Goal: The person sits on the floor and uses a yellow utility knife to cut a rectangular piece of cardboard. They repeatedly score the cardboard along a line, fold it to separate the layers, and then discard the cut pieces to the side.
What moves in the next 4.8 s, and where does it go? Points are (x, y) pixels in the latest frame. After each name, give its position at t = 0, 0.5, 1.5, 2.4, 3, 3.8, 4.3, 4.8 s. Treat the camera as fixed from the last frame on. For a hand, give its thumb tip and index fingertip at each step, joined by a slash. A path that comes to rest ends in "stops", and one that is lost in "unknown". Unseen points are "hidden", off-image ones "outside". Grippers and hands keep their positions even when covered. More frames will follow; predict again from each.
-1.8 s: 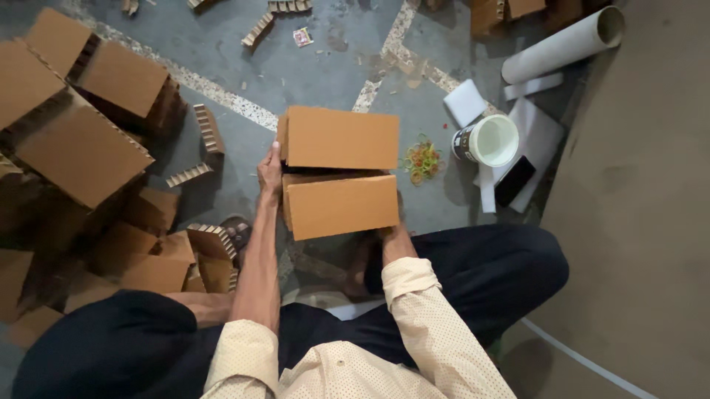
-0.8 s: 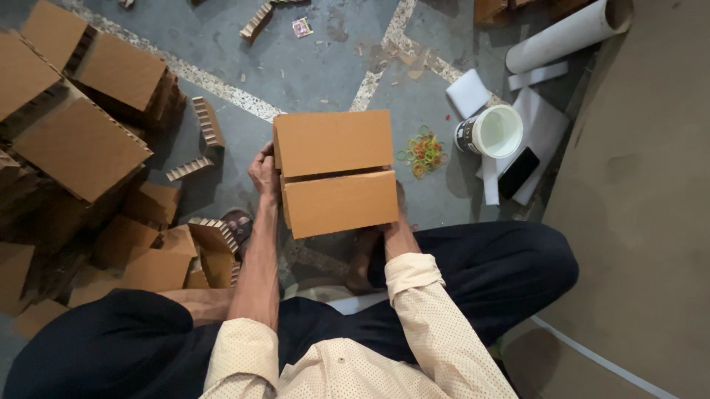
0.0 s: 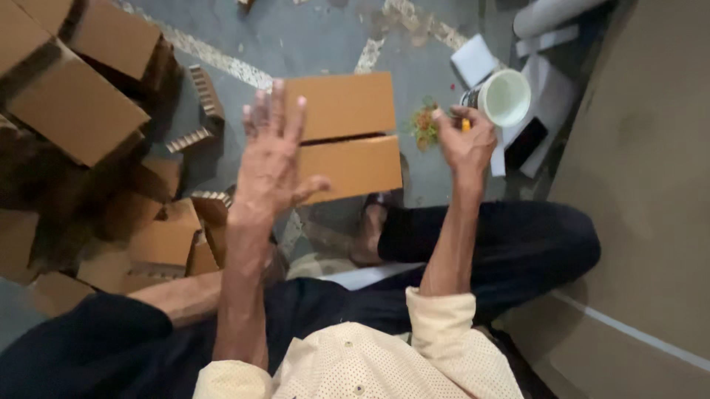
yellow utility knife: (466, 124) (399, 210) (349, 307) (347, 112) (349, 126) (373, 249) (365, 126) (365, 125)
left hand: (330, 188)/(297, 97) (329, 209)/(313, 133) (330, 204)/(316, 133) (327, 190)/(319, 130) (331, 203)/(323, 136) (340, 213)/(325, 138) (339, 204)/(337, 138) (339, 206)/(338, 139)
right hand: (437, 118)/(452, 116) (366, 196)/(398, 150) (339, 295)/(325, 291) (345, 116)/(350, 94) (346, 130)/(349, 120) (370, 247)/(370, 219) (363, 132)/(368, 103) (362, 127)/(368, 99)

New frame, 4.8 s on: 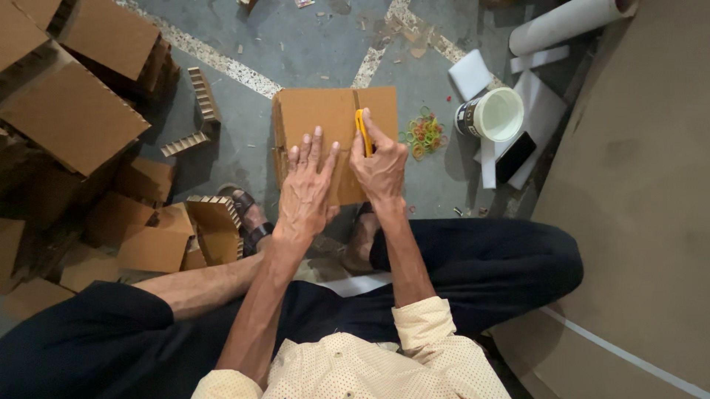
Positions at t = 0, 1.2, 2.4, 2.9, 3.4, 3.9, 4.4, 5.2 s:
yellow utility knife: (363, 131) (359, 126) (363, 143) (363, 174) (364, 195) (366, 212) (369, 228) (360, 134)
right hand: (360, 133)/(366, 106) (356, 128)/(361, 104) (361, 148)/(362, 124) (360, 175)/(363, 151) (361, 196)/(364, 172) (363, 215)/(366, 192) (366, 232)/(367, 208) (358, 135)/(367, 109)

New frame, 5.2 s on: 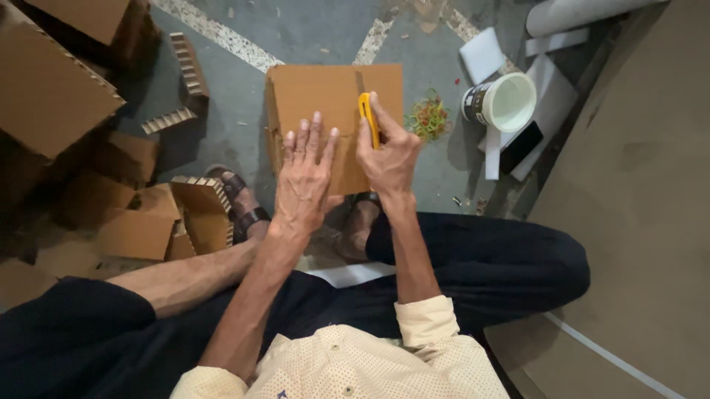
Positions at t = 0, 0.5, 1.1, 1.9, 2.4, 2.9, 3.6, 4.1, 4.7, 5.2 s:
yellow utility knife: (368, 119) (365, 99) (372, 199) (409, 194) (428, 231) (397, 245) (462, 160) (424, 93) (415, 90) (456, 157)
rectangular honeycomb cardboard piece: (344, 166) (344, 166) (344, 166) (346, 153) (360, 212) (351, 223) (310, 208) (209, 214) stops
rectangular honeycomb cardboard piece: (337, 100) (337, 100) (337, 100) (337, 100) (337, 100) (337, 100) (337, 100) (337, 100) (346, 88) (368, 142)
left hand: (339, 199)/(332, 128) (338, 198)/(332, 127) (339, 194)/(331, 122) (336, 190)/(325, 119) (353, 235)/(339, 190) (362, 220)/(334, 226) (295, 245)/(300, 210) (126, 231)/(121, 231) (330, 123)/(299, 47) (362, 173)/(345, 106)
right hand: (366, 120)/(377, 90) (365, 103)/(366, 74) (371, 206)/(371, 181) (395, 173)/(410, 163) (419, 202)/(416, 201) (364, 239)/(383, 216) (450, 145)/(453, 166) (406, 76)/(425, 44) (378, 95)/(414, 82) (427, 127)/(433, 127)

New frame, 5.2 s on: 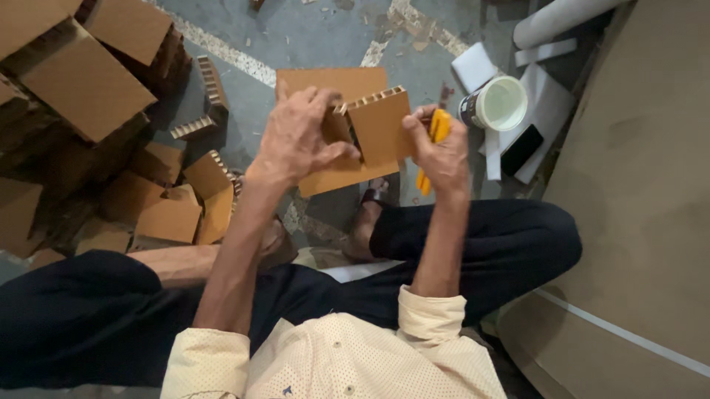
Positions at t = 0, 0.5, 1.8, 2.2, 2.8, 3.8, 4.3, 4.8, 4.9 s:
yellow utility knife: (435, 144) (415, 150) (406, 131) (305, 162) (370, 165) (421, 201) (399, 173) (404, 118) (402, 118)
rectangular honeycomb cardboard piece: (355, 133) (344, 158) (312, 141) (154, 124) (174, 215) stops
rectangular honeycomb cardboard piece: (346, 177) (346, 177) (346, 177) (346, 177) (322, 159) (353, 182) (334, 158) (341, 156) (341, 156)
left hand: (350, 160)/(333, 102) (341, 149)/(321, 149) (304, 171)/(300, 136) (142, 189)/(130, 125) (130, 216)/(106, 196) (296, 207)/(289, 206) (292, 181)/(277, 167) (289, 102)/(277, 93) (290, 99)/(282, 95)
right hand: (406, 118)/(413, 120) (374, 136)/(383, 129) (431, 107)/(411, 102) (295, 143)/(290, 137) (345, 156)/(352, 147) (436, 181)/(420, 182) (390, 161)/(389, 151) (385, 93)/(397, 88) (382, 91)/(388, 91)

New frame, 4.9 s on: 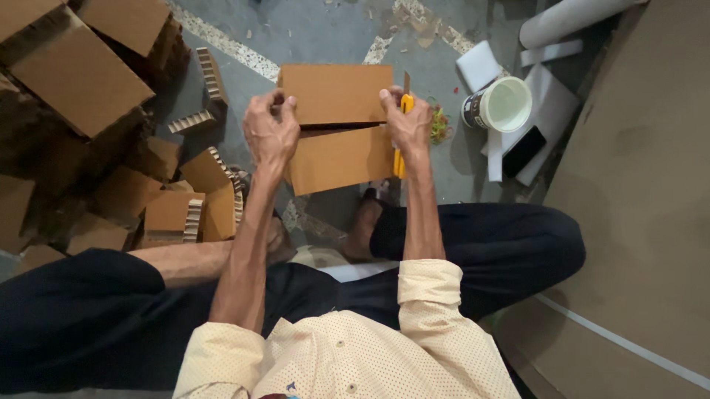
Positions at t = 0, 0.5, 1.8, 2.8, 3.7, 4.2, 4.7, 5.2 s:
yellow utility knife: (404, 122) (414, 111) (402, 125) (381, 183) (409, 167) (400, 149) stops
rectangular honeycomb cardboard piece: (337, 93) (355, 97) (335, 92) (331, 101) stops
left hand: (291, 101)/(283, 97) (314, 105)/(296, 95) (288, 110)/(274, 91) (321, 202)/(326, 118) (302, 144)/(268, 122) (297, 142)/(274, 124) (297, 143)/(273, 127) (299, 143)/(291, 119)
right hand: (384, 94)/(390, 94) (386, 96)/(411, 91) (371, 119)/(386, 97) (367, 186)/(393, 138) (400, 165)/(408, 139) (375, 133)/(390, 115) stops

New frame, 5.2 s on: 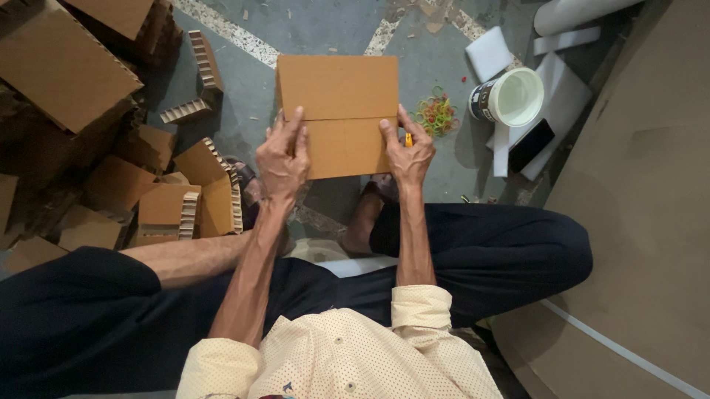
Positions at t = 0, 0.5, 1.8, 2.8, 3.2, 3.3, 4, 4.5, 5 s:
yellow utility knife: (408, 140) (409, 139) (414, 139) (365, 90) (349, 84) (351, 87) (360, 235) (364, 103) (364, 100)
left hand: (305, 129)/(296, 103) (308, 130)/(303, 106) (325, 181)/(317, 107) (324, 175)/(319, 110) (321, 169)/(321, 109) (319, 162)/(321, 108) (327, 176)/(321, 109) (326, 178)/(321, 108) (321, 169)/(320, 106)
right hand: (385, 122)/(401, 104) (387, 122)/(402, 105) (394, 124)/(407, 107) (362, 110)/(377, 76) (353, 100)/(356, 69) (353, 101)/(355, 71) (358, 239)/(365, 206) (362, 111)/(373, 81) (360, 109)/(370, 79)

